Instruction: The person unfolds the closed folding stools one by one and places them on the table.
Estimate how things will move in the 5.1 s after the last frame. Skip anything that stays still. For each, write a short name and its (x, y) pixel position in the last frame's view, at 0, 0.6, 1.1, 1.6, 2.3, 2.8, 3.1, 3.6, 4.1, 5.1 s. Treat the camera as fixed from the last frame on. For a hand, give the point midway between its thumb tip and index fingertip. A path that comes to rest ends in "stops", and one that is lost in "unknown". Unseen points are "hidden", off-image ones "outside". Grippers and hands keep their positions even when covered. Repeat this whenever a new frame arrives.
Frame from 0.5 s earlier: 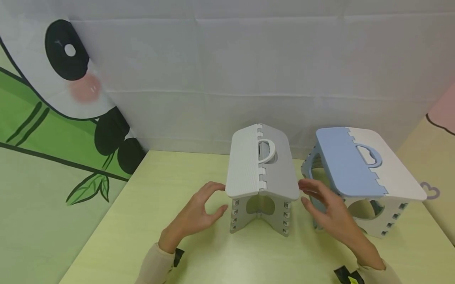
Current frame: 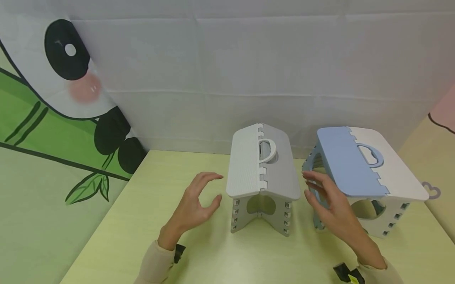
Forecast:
left hand: (215, 187) (223, 182) (234, 186) (239, 190) (240, 190) (240, 190) stops
right hand: (299, 183) (294, 180) (285, 184) (277, 190) (274, 192) (273, 191) (274, 192) (275, 192) (275, 193) (276, 189)

